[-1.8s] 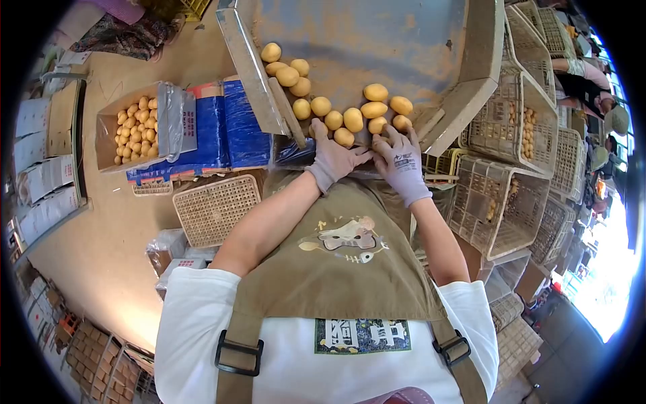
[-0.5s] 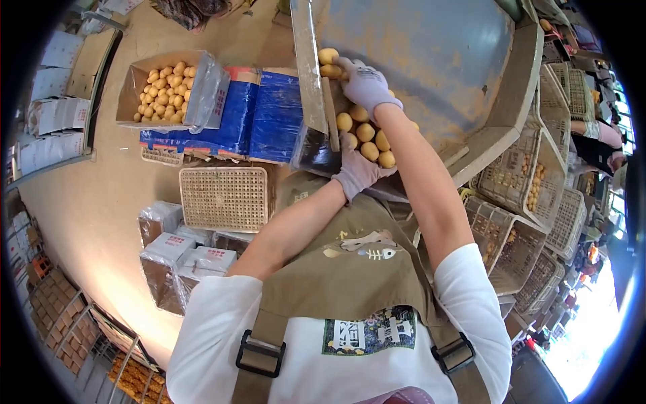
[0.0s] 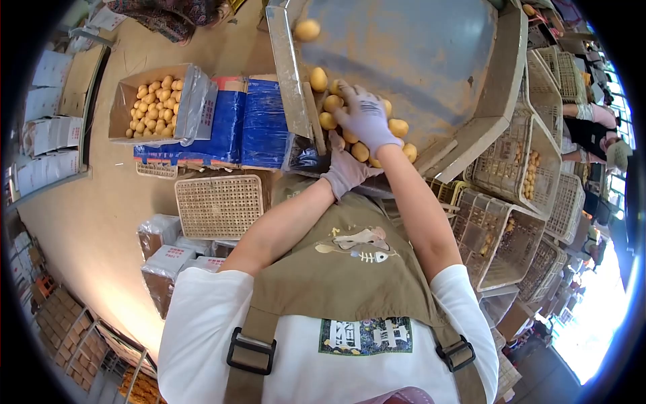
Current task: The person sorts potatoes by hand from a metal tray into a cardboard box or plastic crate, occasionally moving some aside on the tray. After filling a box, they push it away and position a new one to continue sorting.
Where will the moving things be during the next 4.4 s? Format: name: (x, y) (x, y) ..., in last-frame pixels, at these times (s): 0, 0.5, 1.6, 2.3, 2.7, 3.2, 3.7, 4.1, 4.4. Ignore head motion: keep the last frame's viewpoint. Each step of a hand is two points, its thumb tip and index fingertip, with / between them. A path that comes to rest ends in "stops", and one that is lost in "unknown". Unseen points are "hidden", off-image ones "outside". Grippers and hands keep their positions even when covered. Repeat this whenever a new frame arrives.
right hand: (337, 107)/(343, 83) (372, 131)/(378, 97) (359, 130)/(352, 107) (385, 173)/(381, 148) (385, 173)/(380, 149) (372, 107)/(381, 96) (365, 136)/(384, 123) (367, 139)/(388, 131) (372, 140)/(393, 131)

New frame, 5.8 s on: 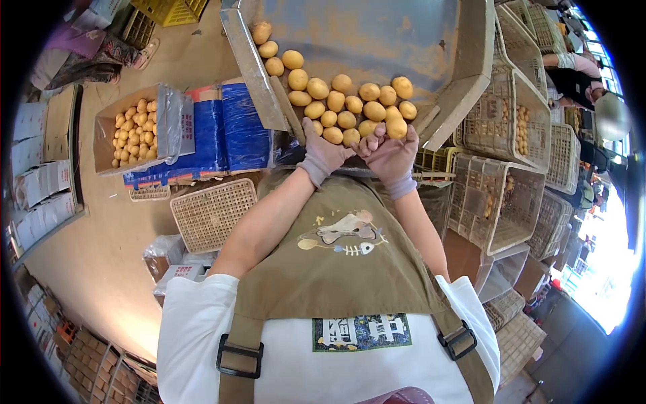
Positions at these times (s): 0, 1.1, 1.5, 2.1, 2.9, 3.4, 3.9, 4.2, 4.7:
right hand: (409, 128)/(382, 132) (411, 175)/(416, 159) (319, 127)/(303, 109) (279, 47)/(269, 28) (437, 196)/(443, 182) (362, 113)/(362, 100) (345, 93)/(344, 80) (413, 160)/(421, 139) (407, 148)/(412, 128)

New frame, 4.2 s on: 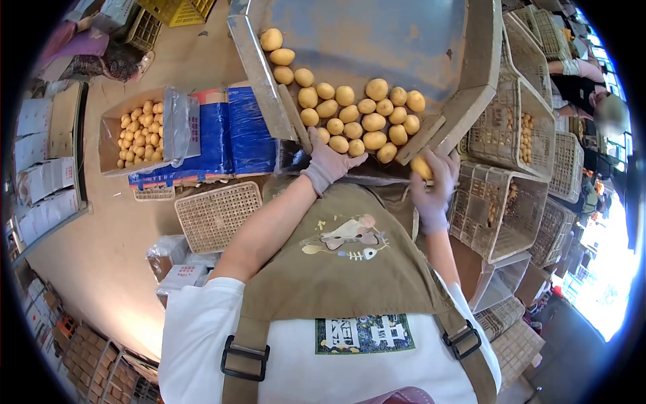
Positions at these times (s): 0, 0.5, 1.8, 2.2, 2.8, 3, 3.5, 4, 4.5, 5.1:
right hand: (418, 172)/(426, 152) (412, 160)/(417, 140) (367, 158)/(363, 129) (366, 159)/(362, 129) (347, 145)/(344, 119) (354, 117)/(347, 98) (365, 159)/(362, 127) (364, 158)/(358, 129) (359, 121)/(359, 96) (272, 57)/(263, 37)

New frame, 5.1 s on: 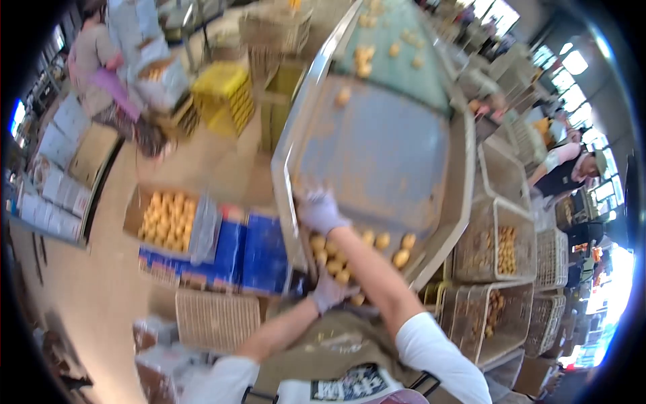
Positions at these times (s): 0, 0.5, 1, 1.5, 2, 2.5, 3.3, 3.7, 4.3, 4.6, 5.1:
left hand: (317, 258)/(350, 258) (315, 256)/(347, 257) (317, 258)/(350, 266) (357, 290)/(332, 256) (360, 290)/(341, 258) (354, 280)/(342, 260) (327, 258)/(345, 270) (355, 275)/(346, 258) (358, 290)/(332, 254) (360, 285)/(340, 256) (358, 289)/(347, 262)
right hand: (298, 203)/(293, 185) (331, 236)/(332, 228) (361, 280)/(366, 259) (359, 282)/(364, 265) stops

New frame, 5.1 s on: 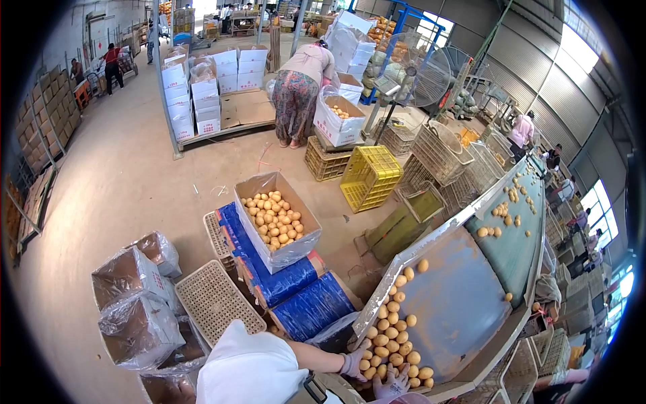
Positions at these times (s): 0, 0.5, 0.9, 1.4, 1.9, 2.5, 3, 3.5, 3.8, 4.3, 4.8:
left hand: (368, 380)/(376, 358) (366, 382)/(370, 341) (365, 381)/(370, 342) (366, 380)/(370, 344) (366, 339)/(354, 369) (369, 340)/(364, 365) (367, 336)/(379, 357) (367, 337)/(370, 355) (370, 339)/(367, 359) (369, 335)/(385, 355) (369, 336)/(377, 356)

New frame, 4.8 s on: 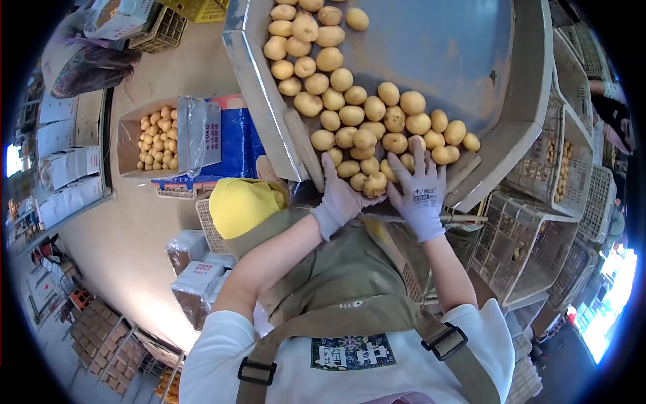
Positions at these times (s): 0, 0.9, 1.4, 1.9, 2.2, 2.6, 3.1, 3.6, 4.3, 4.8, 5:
large blemished potato: (395, 119) (393, 121) (415, 145) (446, 153) (445, 148) (501, 218) hidden hidden hidden hidden hidden
knobbly yellow potato: (374, 185) (374, 185) (374, 185) (374, 185) (374, 185) (374, 185) (374, 185) (374, 185) (455, 267) hidden hidden
right hand: (393, 183)/(393, 156) (387, 133)/(398, 111) (419, 160)/(418, 127) (468, 151)/(448, 136) (468, 152)/(454, 131) (482, 226)/(501, 214) (419, 207)/(413, 187) (426, 184)/(422, 164) (443, 263)/(462, 250) (423, 178)/(414, 156) (416, 181)/(403, 157)

